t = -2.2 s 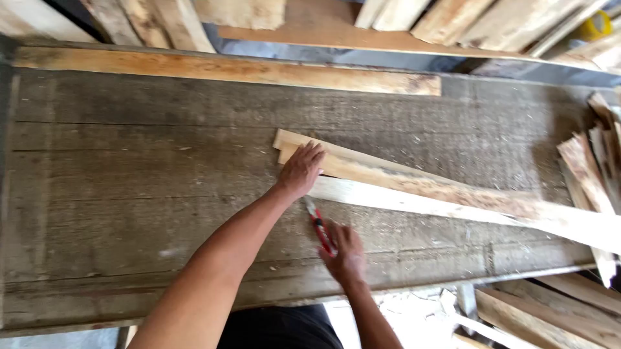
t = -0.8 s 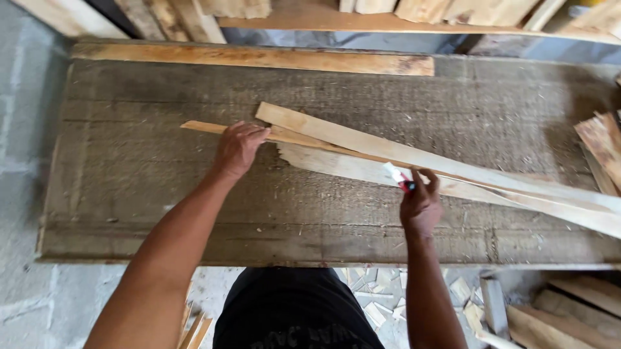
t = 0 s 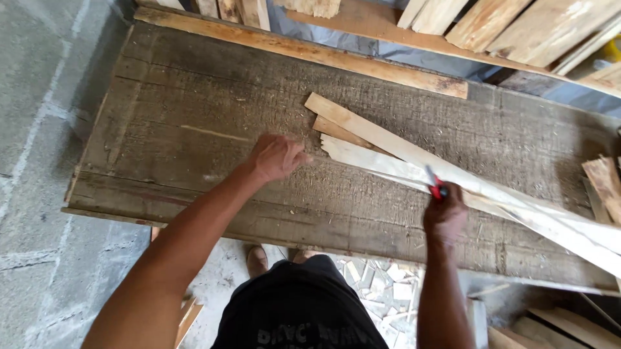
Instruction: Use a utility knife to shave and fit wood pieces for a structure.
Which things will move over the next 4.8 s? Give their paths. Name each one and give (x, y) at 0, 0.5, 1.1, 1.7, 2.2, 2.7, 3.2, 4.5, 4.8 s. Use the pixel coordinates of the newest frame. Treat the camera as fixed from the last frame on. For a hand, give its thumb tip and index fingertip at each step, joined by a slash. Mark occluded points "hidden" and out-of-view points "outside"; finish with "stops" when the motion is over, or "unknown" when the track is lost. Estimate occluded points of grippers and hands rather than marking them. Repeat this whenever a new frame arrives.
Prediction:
red utility knife: (436, 183) (309, 171) (296, 183) (305, 216) (300, 220) (296, 210) (321, 201) (437, 230) (433, 232)
orange-brown wood strip: (374, 173) (287, 182) (261, 189) (274, 208) (265, 212) (261, 210) (258, 202) (278, 208) (281, 208)
left hand: (309, 157)/(292, 160) (230, 203)/(223, 210) (213, 219)/(195, 192) (226, 219)/(211, 185) (219, 217)/(209, 190) (209, 208)/(206, 187) (199, 204)/(197, 179) (239, 208)/(234, 187) (234, 207)/(229, 185)
right hand: (435, 186)/(438, 187) (316, 174)/(317, 172) (303, 187)/(303, 177) (303, 226)/(306, 201) (299, 228)/(303, 209) (299, 217)/(302, 208) (325, 214)/(331, 202) (427, 235)/(448, 228) (426, 239)/(444, 232)

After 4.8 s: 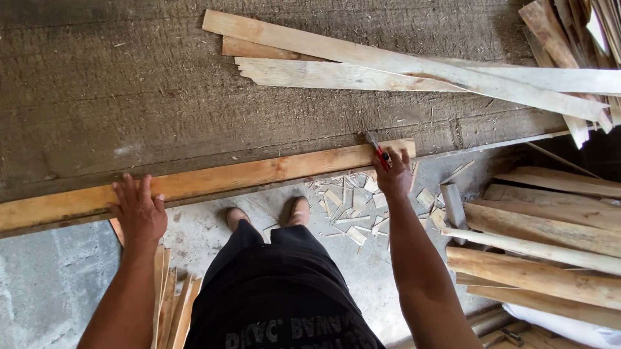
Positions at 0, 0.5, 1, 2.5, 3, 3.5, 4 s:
red utility knife: (379, 152) (394, 140) (393, 142) (405, 34) (371, 72) (369, 61) (377, 52)
orange-brown wood strip: (213, 180) (223, 179) (208, 182) (237, 166) (224, 170) stops
long pale wood strip with dark edge knot: (427, 68) (427, 68) (427, 68) (427, 29) (398, 64) (387, 68) (394, 47)
left hand: (162, 196)/(148, 175) (194, 187)/(165, 171) (195, 189)/(173, 172) (264, 185)/(244, 163) stops
right hand: (374, 162)/(390, 149) (389, 153)/(401, 138) (391, 156)/(400, 139) (416, 34)/(421, 15) (383, 79)/(381, 55) (381, 57)/(384, 66) (385, 48)/(391, 53)

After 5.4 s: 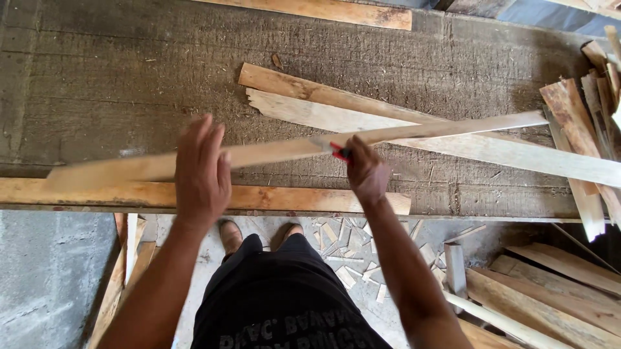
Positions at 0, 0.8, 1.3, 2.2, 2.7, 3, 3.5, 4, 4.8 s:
red utility knife: (336, 150) (407, 169) (418, 164) (362, 155) (248, 172) (261, 174) (246, 162) (313, 146) (406, 116)
long pale wood strip with dark edge knot: (315, 145) (288, 191) (290, 196) (252, 218) (190, 249) (171, 265) (151, 277) (164, 236) (215, 178)
pair of long wood strips, one whitish and one tan: (451, 142) (451, 142) (451, 142) (451, 142) (451, 142) (451, 142) (451, 142) (451, 142) (482, 133)
left hand: (227, 150)/(219, 124) (258, 211)/(260, 202) (254, 224)/(262, 208) (162, 271)/(156, 276) (195, 224)/(194, 218) (168, 231)/(166, 228) (152, 236)/(150, 234) (184, 187)/(185, 190) (250, 125)/(240, 129)
right hand: (348, 143)/(346, 148) (381, 166)/(388, 162) (396, 155)/(396, 157) (343, 158)/(340, 164) (230, 188)/(230, 188) (249, 180)/(252, 187) (250, 178)/(248, 170) (304, 160)/(311, 154) (407, 150)/(408, 111)

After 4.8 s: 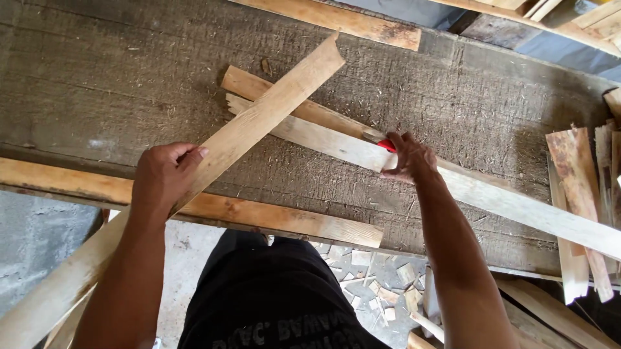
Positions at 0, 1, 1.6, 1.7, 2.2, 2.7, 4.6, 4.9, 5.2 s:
red utility knife: (383, 142) (390, 140) (392, 144) (396, 138) (450, 117) (467, 102) outside outside (40, 255)
long pale wood strip with dark edge knot: (165, 199) (189, 170) (255, 148) (265, 144) (269, 143) outside stops
pair of long wood strips, one whitish and one tan: (446, 181) (468, 118) (468, 118) (468, 118) (470, 126) (480, 117) outside outside (26, 346)
short tan wood strip with split end: hidden (409, 142) (411, 141) (403, 142) (155, 179) stops
left hand: (204, 150)/(196, 150) (309, 185)/(298, 185) (340, 168)/(337, 169) (338, 164)/(344, 165) (327, 181)/(337, 161) (347, 157)/(340, 137) outside outside outside
right hand: (380, 178)/(386, 137) (392, 162)/(392, 131) (392, 162)/(396, 140) (394, 155)/(399, 132) (448, 141)/(471, 98) (464, 130)/(482, 102) outside outside (50, 281)/(52, 270)

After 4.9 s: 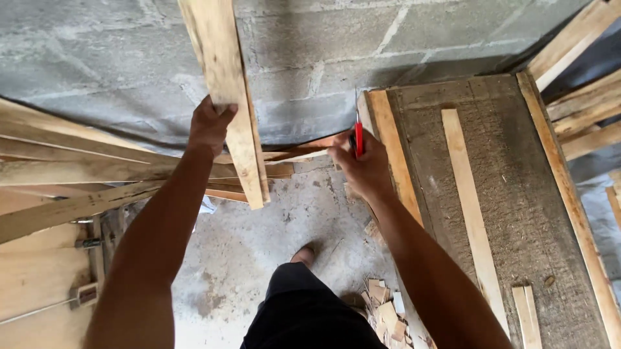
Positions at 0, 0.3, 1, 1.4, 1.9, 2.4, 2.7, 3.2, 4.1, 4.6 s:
red utility knife: (358, 134) (371, 161) (382, 225) (423, 298) outside outside outside outside outside outside
long pale wood strip with dark edge knot: (480, 247) (480, 247) (480, 247) (480, 247) (480, 247) outside outside outside outside outside
pair of long wood strips, one whitish and one tan: (225, 87) (218, 82) (197, 74) (252, 98) stops
short tan wood strip with split end: (527, 318) (527, 318) (527, 318) (527, 318) (527, 318) outside outside outside (508, 240) (525, 207)
left hand: (236, 105)/(230, 93) (231, 89)/(227, 78) (216, 71)/(175, 56) (329, 134)/(296, 116) (480, 322)/(499, 315) (484, 320)/(507, 330) (493, 326)/(507, 341) outside (547, 262)/(545, 253) (563, 241)/(558, 238)
right hand: (331, 148)/(338, 142) (349, 171)/(355, 167) (365, 226)/(368, 224) (413, 292)/(414, 293) outside outside outside outside outside outside

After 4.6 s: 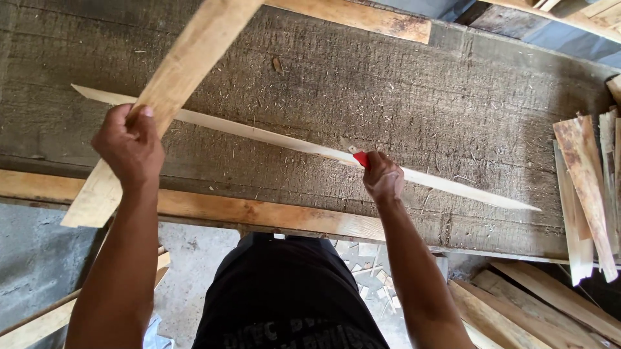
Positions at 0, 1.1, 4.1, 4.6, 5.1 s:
red utility knife: (357, 155) (529, 259) (447, 81) (463, 68) (448, 106)
long pale wood strip with dark edge knot: (325, 151) (526, 240) (593, 40) (576, 37) (576, 37)
short tan wood strip with split end: (170, 87) (271, 144) (276, 153) (251, 168) (241, 150)
left hand: (144, 109)/(143, 111) (244, 164)/(232, 169) (240, 202)/(227, 211) (250, 166)/(227, 177) (243, 155)/(215, 159)
right hand: (368, 157)/(367, 164) (497, 260)/(528, 269) (452, 96)/(455, 62) (449, 80)/(444, 80) (418, 114)/(418, 109)

